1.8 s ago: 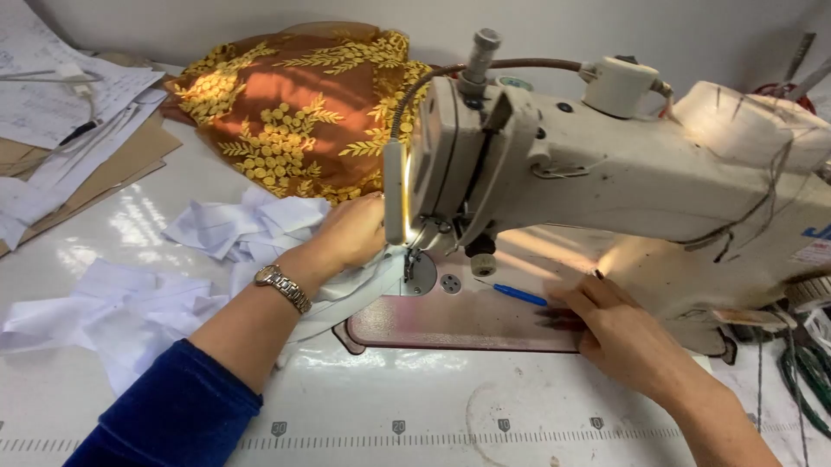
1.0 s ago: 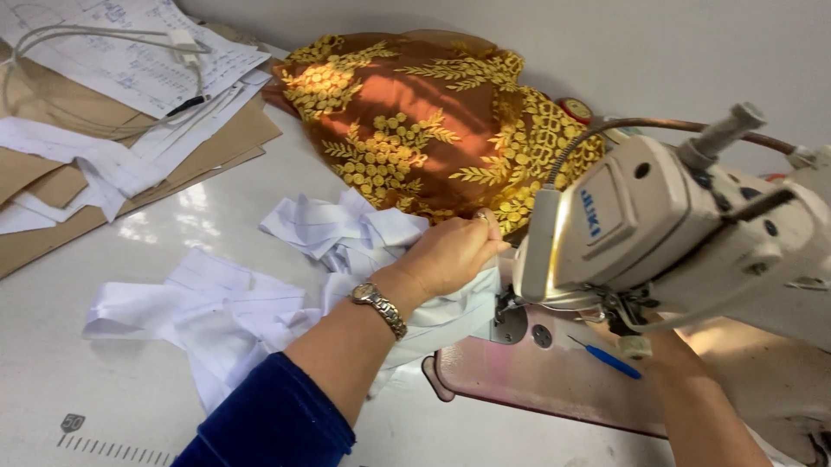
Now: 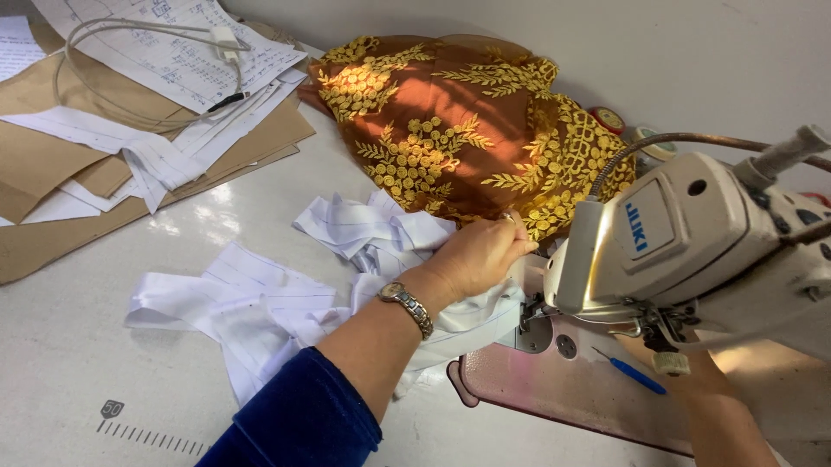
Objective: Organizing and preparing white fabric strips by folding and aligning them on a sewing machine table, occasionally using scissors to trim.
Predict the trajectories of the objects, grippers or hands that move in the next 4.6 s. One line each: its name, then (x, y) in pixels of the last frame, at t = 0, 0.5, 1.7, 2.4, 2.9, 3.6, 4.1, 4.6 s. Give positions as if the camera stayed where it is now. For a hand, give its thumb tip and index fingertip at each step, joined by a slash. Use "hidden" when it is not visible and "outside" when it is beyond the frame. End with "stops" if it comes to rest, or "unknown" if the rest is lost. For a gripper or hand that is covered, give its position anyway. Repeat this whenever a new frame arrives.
long white fabric strip: (470, 327) (458, 338) (458, 338) (458, 338) (458, 338) (458, 338) (377, 347) (425, 356)
red thread snips: hidden (729, 419) outside stops
left hand: (532, 246)/(517, 251) (516, 347)/(485, 356) (477, 450)/(463, 456) (494, 466)/outside outside outside (353, 365)/(352, 341) (428, 399)/(433, 355)
right hand: (565, 288)/(585, 248) (714, 420)/(721, 399) outside outside outside (673, 375)/(666, 355) (653, 380)/(641, 375) (654, 383)/(643, 376)

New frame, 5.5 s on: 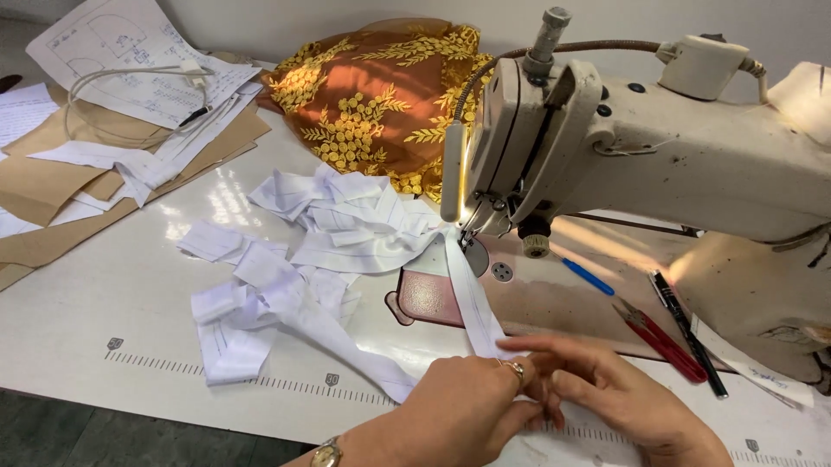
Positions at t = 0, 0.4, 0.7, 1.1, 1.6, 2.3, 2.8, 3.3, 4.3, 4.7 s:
long white fabric strip: (480, 324) (505, 352) (451, 299) (553, 377) (580, 403) (537, 352) (647, 349) (627, 356) (560, 309) (591, 323)
left hand: (533, 412)/(521, 398) (420, 397)/(426, 348) (274, 271)/(291, 241) outside (352, 352)/(356, 320) (509, 348)/(496, 346) (417, 314)/(432, 279) (376, 306)/(387, 300) (385, 364)/(381, 360) (405, 342)/(409, 337)
right hand: (545, 372)/(500, 349) (584, 310)/(557, 316) (579, 307)/(555, 314) (590, 304)/(568, 312) (594, 309)/(587, 322) (624, 389)/(583, 400) outside/(805, 380) (632, 341)/(619, 315) (589, 329)/(571, 296) (631, 321)/(600, 289)

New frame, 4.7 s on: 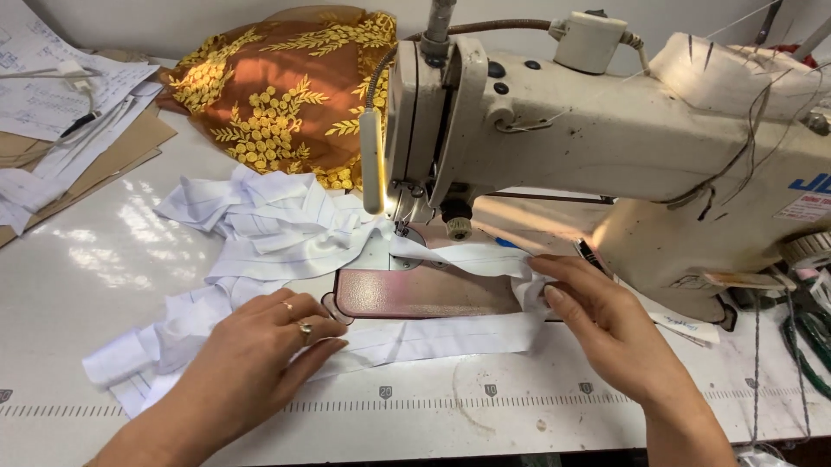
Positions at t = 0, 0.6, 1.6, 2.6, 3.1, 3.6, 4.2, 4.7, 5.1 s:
long white fabric strip: (526, 296) (441, 336) (423, 309) (459, 310) (443, 305) (424, 301) (466, 311) (504, 289) (509, 291)
left hand: (340, 343)/(344, 336) (424, 357)/(428, 283) (383, 289)/(411, 253) (457, 337)/(460, 323) (428, 315)/(433, 318) (417, 296)/(418, 325) (443, 357)/(435, 371) (440, 315)/(442, 304) (501, 339)/(503, 328)
right hand: (553, 290)/(525, 263) (511, 380)/(465, 351) (438, 374)/(421, 381) (501, 315)/(454, 257) (508, 290)/(495, 239) (453, 371)/(413, 335) (540, 291)/(507, 250) (606, 280)/(562, 240) (586, 292)/(535, 250)

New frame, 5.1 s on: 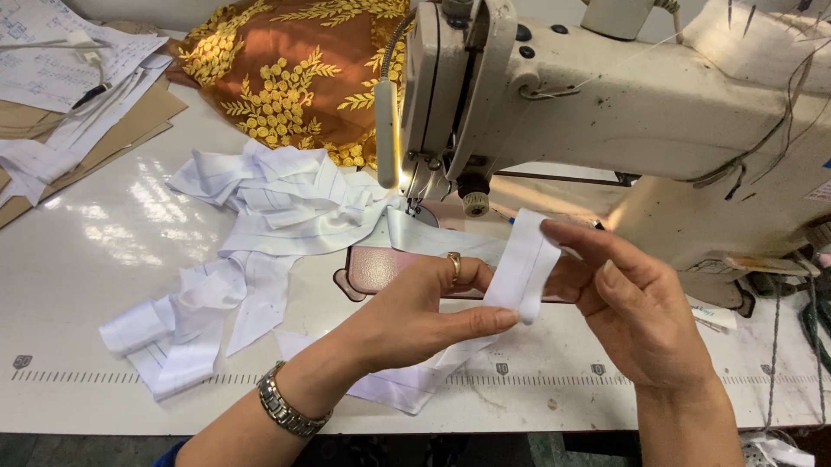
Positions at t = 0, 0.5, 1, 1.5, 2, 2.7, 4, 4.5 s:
long white fabric strip: (522, 270) (517, 276) (528, 292) (474, 323) (503, 315) (502, 317) (451, 327) (432, 301)
left hand: (513, 318)/(514, 307) (428, 312)/(434, 308) (434, 314)/(432, 323) (448, 315)/(445, 312) (475, 347)/(461, 355) (421, 345)/(418, 338) (401, 310)/(396, 311) (391, 278)/(385, 275)
right hand: (602, 271)/(550, 229) (605, 241)/(589, 211) (561, 276)/(556, 269) (483, 324)/(493, 326) (547, 277)/(548, 282) (593, 276)/(597, 273) (472, 290)/(454, 284) (441, 263)/(427, 257)

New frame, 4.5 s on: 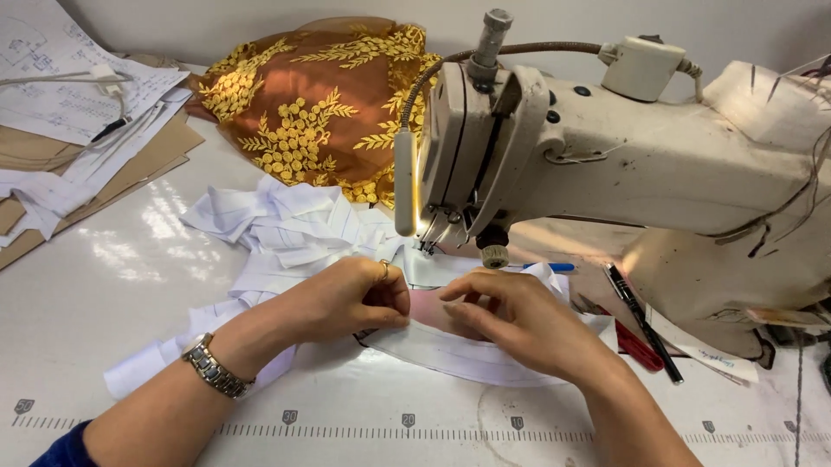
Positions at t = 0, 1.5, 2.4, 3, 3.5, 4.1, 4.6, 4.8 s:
long white fabric strip: (448, 350) (430, 326) (426, 326) (416, 319) (417, 326) (417, 327) (418, 331) (420, 334)
left hand: (406, 323)/(400, 320) (420, 294)/(413, 297) (418, 287)/(409, 293) (421, 289)/(412, 303) (424, 306)/(413, 322) (426, 312)/(413, 325) (427, 318)/(404, 326) (427, 317)/(404, 324)
right hand: (459, 311)/(444, 304) (434, 306)/(426, 310) (432, 306)/(425, 314) (433, 305)/(421, 305) (435, 297)/(430, 301) (439, 295)/(442, 309) (444, 295)/(442, 306) (448, 294)/(444, 303)

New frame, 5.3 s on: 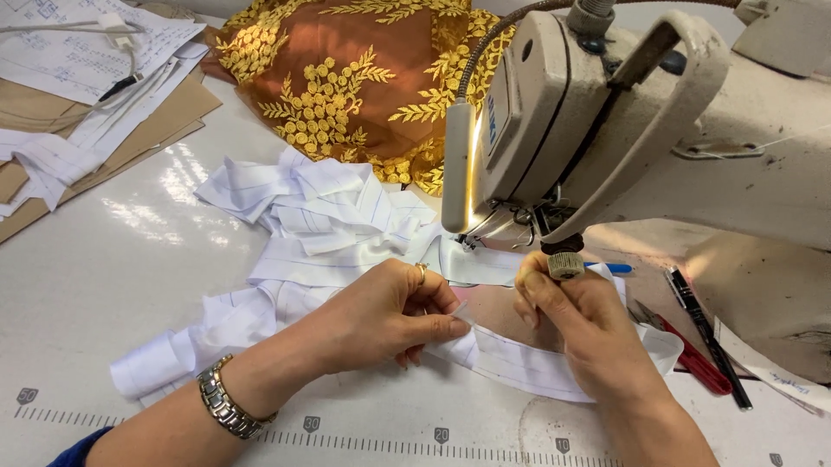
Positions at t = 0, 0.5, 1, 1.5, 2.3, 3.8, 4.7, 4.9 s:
left hand: (466, 328)/(450, 334) (466, 320)/(447, 331) (467, 326)/(450, 334) (469, 328)/(441, 337) (470, 329)/(454, 339) (469, 328)/(461, 337) (473, 339)/(465, 343) (474, 345)/(441, 350)
right hand: (528, 271)/(537, 314) (496, 292)/(487, 297) (485, 300)/(483, 309) (493, 297)/(494, 310) (503, 296)/(488, 308) (491, 309)/(498, 317) stops

